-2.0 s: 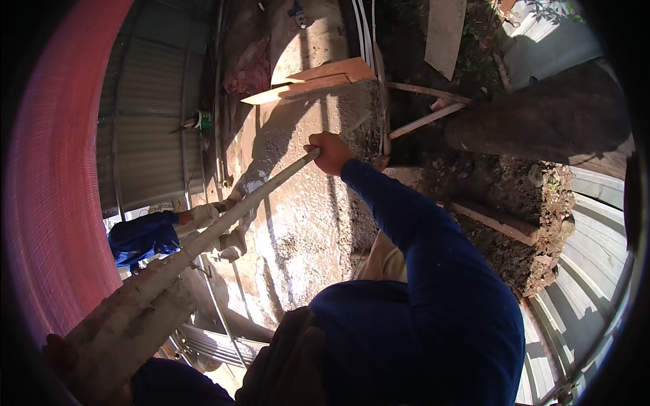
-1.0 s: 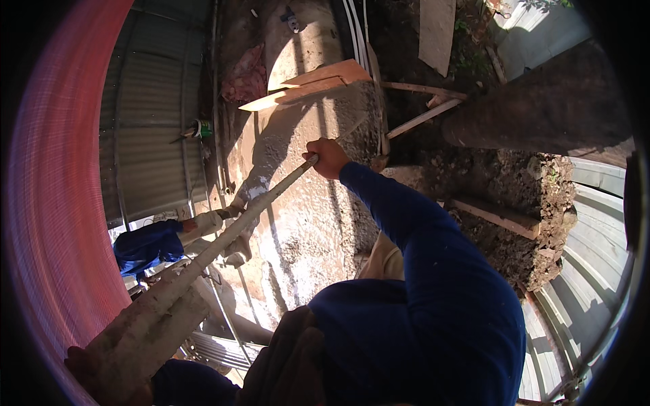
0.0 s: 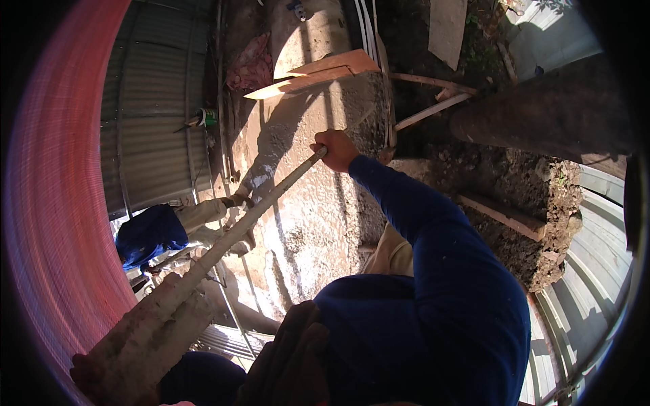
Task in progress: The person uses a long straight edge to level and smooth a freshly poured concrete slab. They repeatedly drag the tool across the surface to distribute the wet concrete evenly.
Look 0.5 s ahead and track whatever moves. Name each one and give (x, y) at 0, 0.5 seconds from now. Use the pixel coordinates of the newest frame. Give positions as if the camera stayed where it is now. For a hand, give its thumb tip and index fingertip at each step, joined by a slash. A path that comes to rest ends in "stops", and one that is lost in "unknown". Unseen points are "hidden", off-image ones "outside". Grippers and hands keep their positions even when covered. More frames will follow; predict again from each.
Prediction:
long cement-coated wooden straight edge: (258, 210) (257, 233)
left hand: (82, 381)/(85, 382) (99, 385)/(95, 387)
right hand: (313, 147)/(323, 150) (310, 160)/(320, 162)

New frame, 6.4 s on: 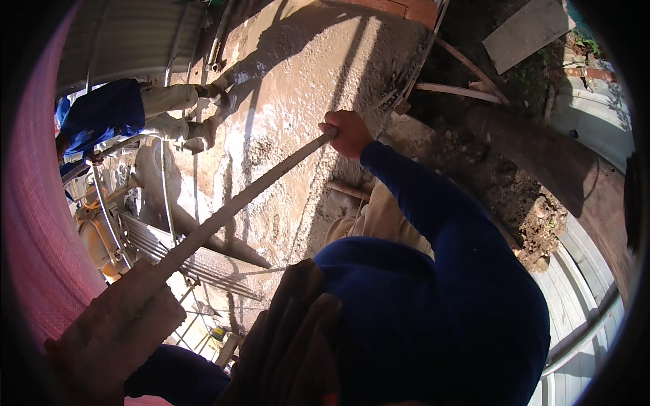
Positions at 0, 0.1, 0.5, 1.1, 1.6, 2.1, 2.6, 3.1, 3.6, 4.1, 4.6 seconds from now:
long cement-coated wooden straight edge: (249, 194) (248, 198) (241, 220) (239, 222) (263, 222) (259, 236) (273, 231) (255, 225) (276, 237) (272, 209) (268, 232)
right hand: (322, 125)/(334, 130) (319, 131)/(330, 136) (291, 165)/(300, 166) (252, 200)/(253, 198) (292, 177)/(293, 175) (277, 199)/(280, 195) (305, 174)/(306, 172) (273, 180)/(273, 177) (309, 183)/(314, 181) (304, 144)/(303, 142) (296, 182)/(302, 179)

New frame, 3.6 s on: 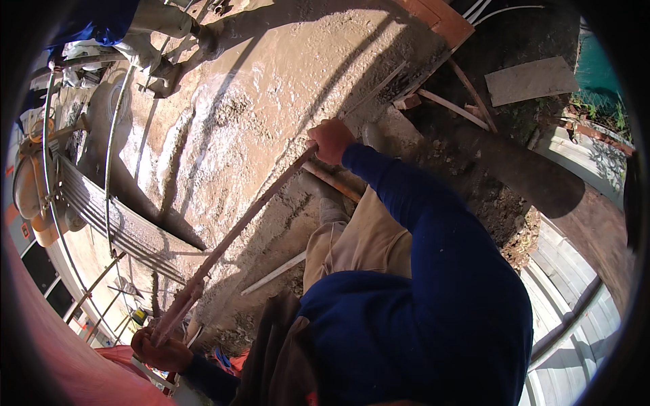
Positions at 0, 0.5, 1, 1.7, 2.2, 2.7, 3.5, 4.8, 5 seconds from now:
long cement-coated wooden straight edge: (266, 197) (268, 157) (256, 188) (264, 188) (267, 144) (256, 189) (265, 180) (240, 174) (261, 144)
left hand: (147, 334)/(145, 337) (179, 312)/(173, 309) (137, 344)/(137, 338) (133, 325)/(128, 325) (168, 325)/(165, 317) (126, 339)/(119, 338) (139, 331)/(138, 318) (97, 349)/(94, 337) (89, 313)/(84, 291)
right hand: (313, 142)/(318, 141) (314, 99)/(310, 97) (299, 134)/(306, 133) (311, 140)/(316, 139) (304, 96)/(302, 92) (302, 138)/(308, 137) (319, 133)/(319, 130) (292, 120)/(299, 121) (341, 86)/(347, 86)

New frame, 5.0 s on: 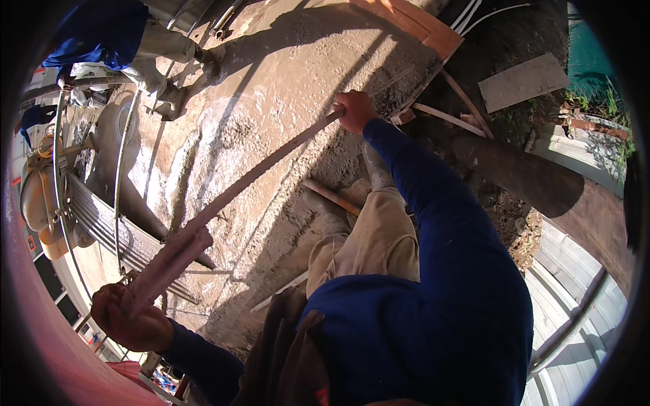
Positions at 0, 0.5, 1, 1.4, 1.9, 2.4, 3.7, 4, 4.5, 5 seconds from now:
long cement-coated wooden straight edge: (264, 165) (249, 221) (245, 255) (247, 266) (248, 262) (250, 250) (318, 196) (312, 214) (273, 265) (260, 191)
right hand: (335, 108)/(341, 109) (297, 169)/(306, 168) (303, 189)/(306, 187) (305, 203)/(303, 198) (312, 195)/(311, 188) (317, 186)/(317, 180) (378, 135)/(376, 131) (376, 142)/(373, 139) (333, 186)/(332, 183) (287, 128)/(283, 129)

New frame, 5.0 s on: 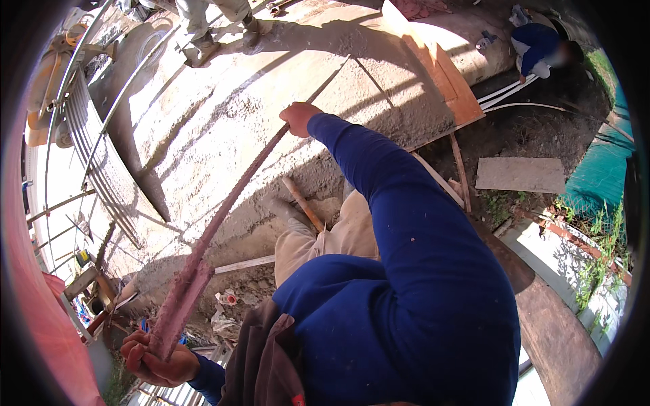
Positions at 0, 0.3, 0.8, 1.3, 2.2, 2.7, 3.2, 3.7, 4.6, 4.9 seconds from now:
long cement-coated wooden straight edge: (250, 173) (281, 179) (247, 196) (206, 179) (226, 199) (235, 159) (266, 165) (240, 207) (188, 245) (183, 243)
left hand: (142, 359)/(136, 351) (130, 298)/(127, 287) unknown
right hand: (293, 127)/(289, 126) (341, 138)/(340, 134) (315, 163)/(321, 165) (252, 138)/(253, 137) (302, 163)/(306, 163) (289, 112)/(290, 110) (332, 135)/(335, 137) (305, 168)/(312, 171) (265, 199)/(273, 200) (226, 208)/(226, 204)

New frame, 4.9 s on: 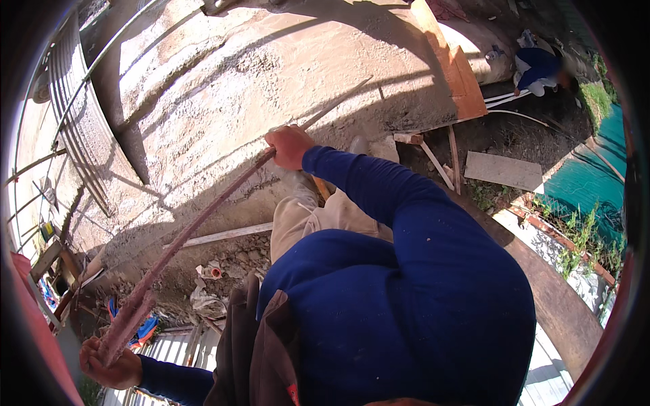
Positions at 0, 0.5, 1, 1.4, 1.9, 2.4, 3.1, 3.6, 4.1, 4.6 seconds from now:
long cement-coated wooden straight edge: (234, 187) (284, 159) (344, 134) (302, 170) (331, 111) (374, 123) (316, 164) (362, 105) (375, 116) (339, 138)
left hand: (88, 359)/(83, 347) (151, 332)/(144, 322) (142, 212)/(141, 185) (63, 298)/(54, 269) (186, 318)/(179, 308) (221, 147)/(228, 131) (80, 325)/(78, 305) (222, 221)/(226, 210) (227, 126)/(241, 120) (50, 244)/(48, 209)
right hand: (275, 153)/(275, 149) (315, 132)/(308, 128) (371, 122)/(376, 122) (338, 149)/(347, 150) (345, 93)/(338, 91) (395, 118)/(395, 115) (343, 150)/(341, 147) (373, 91)/(369, 89) (396, 116)/(397, 113) (360, 136)/(360, 133)

